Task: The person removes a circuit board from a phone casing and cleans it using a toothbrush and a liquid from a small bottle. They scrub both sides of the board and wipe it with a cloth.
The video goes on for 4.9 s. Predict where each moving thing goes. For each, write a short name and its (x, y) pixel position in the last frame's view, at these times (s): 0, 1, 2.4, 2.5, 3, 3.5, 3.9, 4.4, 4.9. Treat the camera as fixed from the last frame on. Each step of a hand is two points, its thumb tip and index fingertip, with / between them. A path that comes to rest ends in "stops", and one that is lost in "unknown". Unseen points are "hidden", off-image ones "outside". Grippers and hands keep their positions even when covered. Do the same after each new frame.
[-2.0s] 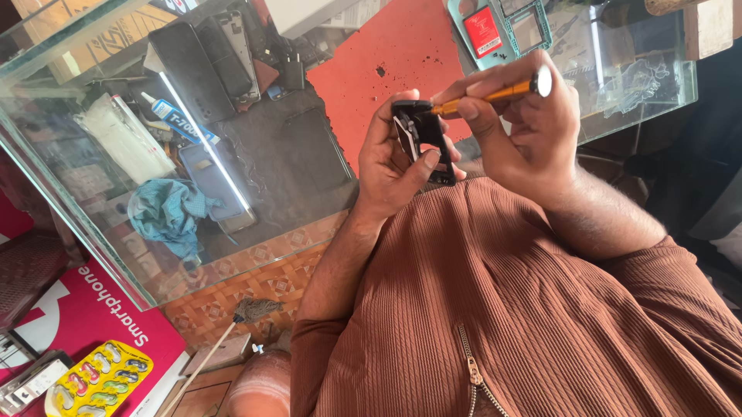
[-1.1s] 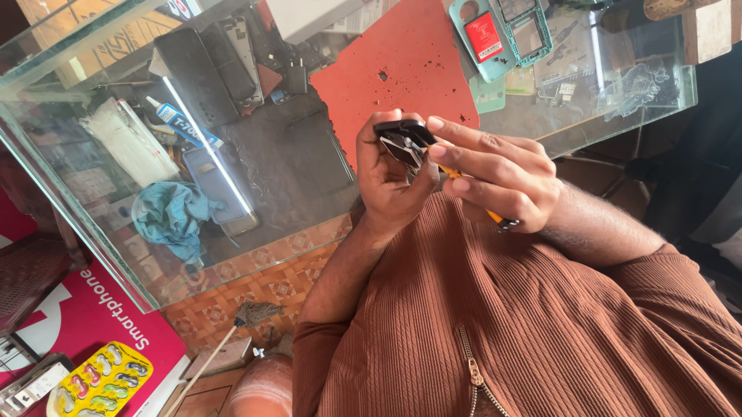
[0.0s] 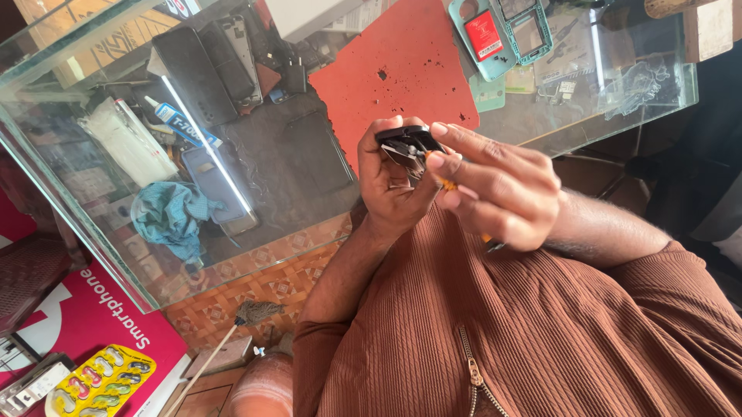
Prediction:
orange screwdriver: (466, 208) (487, 83) (455, 66) stops
black phone casing: (409, 141) (429, 156) (411, 104) (411, 104) (445, 61) (411, 81) stops
green circuit board with screen: (402, 160) (400, 150) (377, 135) (377, 134) (357, 131) (358, 147) (368, 144) (377, 146) (423, 130)
left hand: (438, 173)/(395, 127) (425, 161)/(423, 99) (339, 105)/(385, 76) (332, 104)/(384, 72) (294, 109)/(354, 59) (290, 133)/(358, 71) (289, 131)/(354, 105) (303, 132)/(356, 106) (339, 136)/(403, 136)
right hand: (442, 187)/(464, 186) (452, 97)/(467, 81) (462, 70)/(466, 72) (449, 92)/(454, 79) (469, 78)/(470, 57) (428, 176)/(424, 153) (435, 166)/(424, 163) (432, 176)/(437, 155) (469, 100)/(469, 107)

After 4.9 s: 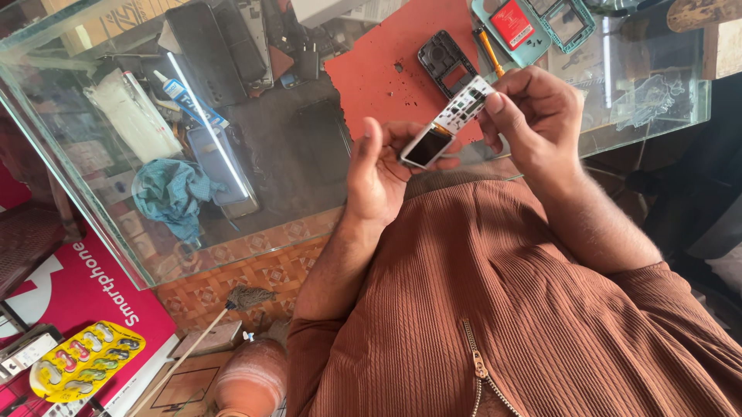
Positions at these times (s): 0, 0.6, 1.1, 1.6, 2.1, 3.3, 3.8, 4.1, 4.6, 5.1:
green circuit board with screen: (448, 123) (439, 137) (438, 137) (434, 135) (437, 138) (438, 144) (439, 143) (439, 145) (450, 148) (456, 119)
white keypad dome sheet: (465, 104) (440, 121) (441, 121) (444, 118) (445, 126) (447, 131) (447, 130) (448, 133) (461, 138) (460, 128)
left hand: (363, 122)/(426, 127) (439, 140)/(446, 115) (442, 143)/(446, 109) (442, 149)/(443, 101) (442, 145)/(446, 106) (444, 151)/(448, 113) (445, 152)/(448, 111) (445, 150)/(451, 111) (460, 152)/(467, 116) (456, 125)/(465, 99)
right hand: (496, 96)/(495, 103) (457, 119)/(467, 93) (458, 117)/(470, 100) (450, 117)/(462, 95) (456, 112)/(464, 106) (459, 118)/(467, 109) (462, 122)/(472, 111) (465, 118)/(471, 119) (481, 126)/(488, 118) (475, 146)/(484, 137)

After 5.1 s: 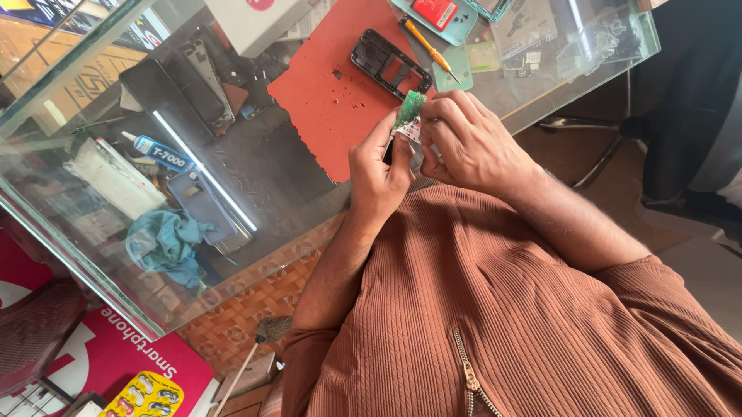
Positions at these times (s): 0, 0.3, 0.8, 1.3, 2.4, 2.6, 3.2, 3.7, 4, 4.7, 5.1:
green circuit board with screen: (403, 120) (404, 123) (395, 125) (397, 125) (415, 130) (409, 131) (377, 125) (382, 126) (378, 127) (376, 128) (302, 123)
white keypad dome sheet: (408, 130) (418, 134) (411, 138) (410, 133) (432, 135) (471, 144) (532, 157) (498, 140) (482, 132) (453, 117) (455, 128)
left hand: (405, 127)/(407, 99) (406, 134)/(411, 106) (400, 136)/(398, 99) (400, 135)/(403, 100) (400, 128)/(425, 114) (390, 125)/(418, 119) (375, 125)/(389, 113) (380, 128)/(392, 116) (377, 130)/(387, 115) (373, 128)/(386, 114) (291, 123)/(306, 106)
right hand: (428, 142)/(432, 133) (431, 144)/(430, 131) (428, 150)/(431, 145) (433, 145)/(435, 135) (420, 140)/(420, 131) (424, 138)/(427, 130) (511, 176)/(498, 158) (447, 124)/(448, 118) (445, 121)/(469, 102) (451, 120)/(471, 111) (484, 187)/(493, 174)

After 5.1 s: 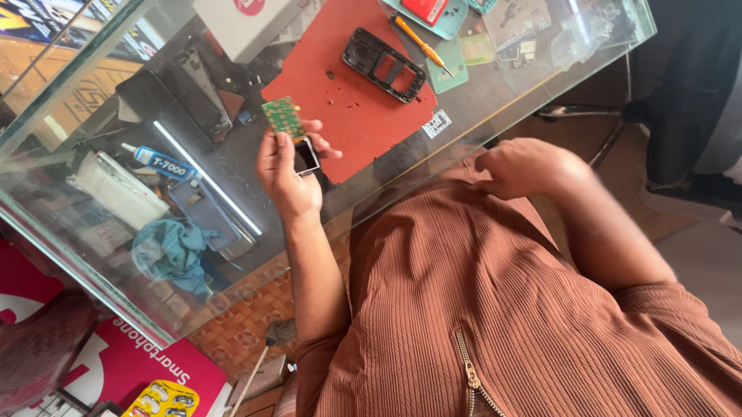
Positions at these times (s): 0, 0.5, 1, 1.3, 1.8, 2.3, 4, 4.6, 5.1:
black phone casing: (384, 65) (384, 65) (384, 65) (384, 65) (390, 79) (419, 59) (434, 38) stops
green circuit board with screen: (291, 134) (277, 142) (311, 133) (326, 114) (306, 89) (325, 102) (365, 111) stops
left hand: (280, 134)/(295, 116) (264, 139)/(275, 117) (311, 133)/(312, 122) (328, 116)/(323, 100) (303, 93)/(300, 84) (321, 106)/(318, 97) (376, 118)/(362, 92) stops
right hand: (479, 186)/(488, 172) (340, 124)/(339, 113) (453, 52)/(469, 50) (485, 35)/(488, 27) (411, 109)/(424, 74) (426, 95)/(440, 64) (618, 5)/outside (439, 131)/(441, 88) (434, 127)/(433, 87)

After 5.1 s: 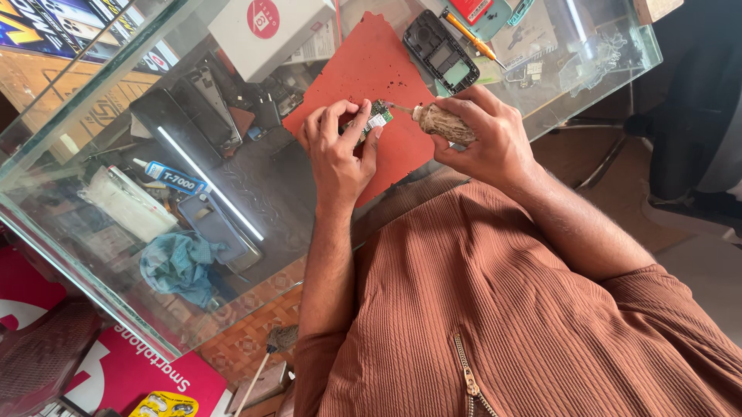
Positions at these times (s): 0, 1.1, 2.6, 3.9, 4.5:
small tape-wrapped bottle: (445, 123) (507, 90) outside hidden hidden
green toothbrush: hidden hidden outside (409, 121) (407, 118)
right hand: (439, 138)/(439, 100) (501, 99)/(520, 53) (565, 1)/outside (426, 160)/(408, 105) (423, 152)/(405, 99)

